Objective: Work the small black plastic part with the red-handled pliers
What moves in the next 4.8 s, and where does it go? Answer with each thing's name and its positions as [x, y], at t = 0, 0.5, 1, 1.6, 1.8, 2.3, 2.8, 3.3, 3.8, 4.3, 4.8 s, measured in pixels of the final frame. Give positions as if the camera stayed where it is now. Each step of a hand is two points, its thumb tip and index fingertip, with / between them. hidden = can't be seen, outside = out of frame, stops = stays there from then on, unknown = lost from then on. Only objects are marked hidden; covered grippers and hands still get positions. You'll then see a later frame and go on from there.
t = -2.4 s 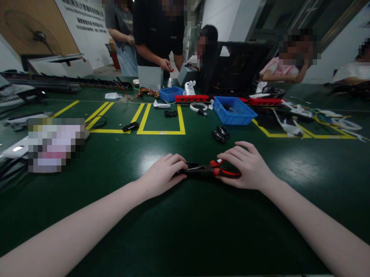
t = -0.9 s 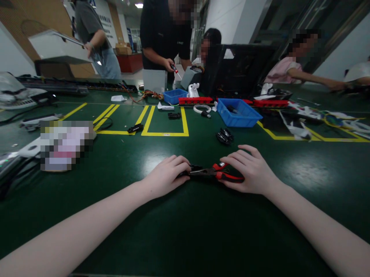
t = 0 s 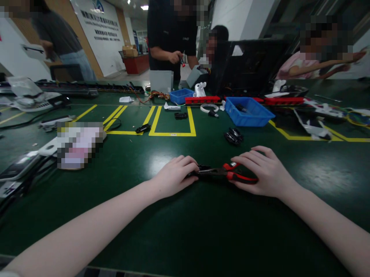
right hand: [232, 177]/[231, 162] [233, 177]/[230, 162] [236, 174]/[233, 160] [235, 173]/[231, 159] [234, 173]/[231, 158] [235, 170]/[227, 154] [236, 175]/[229, 158] [234, 176]/[230, 159] [231, 179]/[228, 160] [230, 179]/[228, 160] [227, 180]/[225, 164]

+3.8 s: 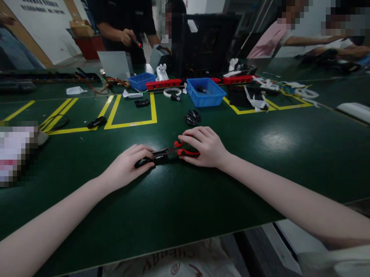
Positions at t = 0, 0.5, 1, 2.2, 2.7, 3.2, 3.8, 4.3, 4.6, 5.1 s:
right hand: [184, 155]/[180, 139] [184, 156]/[180, 139] [182, 158]/[179, 144] [184, 159]/[180, 143] [185, 157]/[180, 145] [186, 158]/[178, 143] [186, 154]/[179, 144] [181, 159]/[178, 148] [181, 158]/[179, 146] [185, 156]/[182, 143]

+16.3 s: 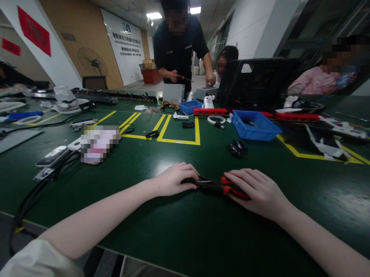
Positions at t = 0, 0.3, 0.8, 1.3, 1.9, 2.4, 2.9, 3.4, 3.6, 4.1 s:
red-handled needle-nose pliers: [223, 185] [223, 186] [223, 187] [225, 185] [227, 172] [226, 177] [226, 183] [223, 180] [223, 176] [225, 170]
right hand: [231, 188]/[223, 175] [232, 188]/[225, 175] [229, 193]/[223, 178] [232, 190]/[227, 174] [236, 176]/[231, 163] [241, 180]/[228, 174] [241, 192]/[228, 186] [234, 190]/[226, 167] [231, 184]/[225, 165] [229, 177]/[234, 167]

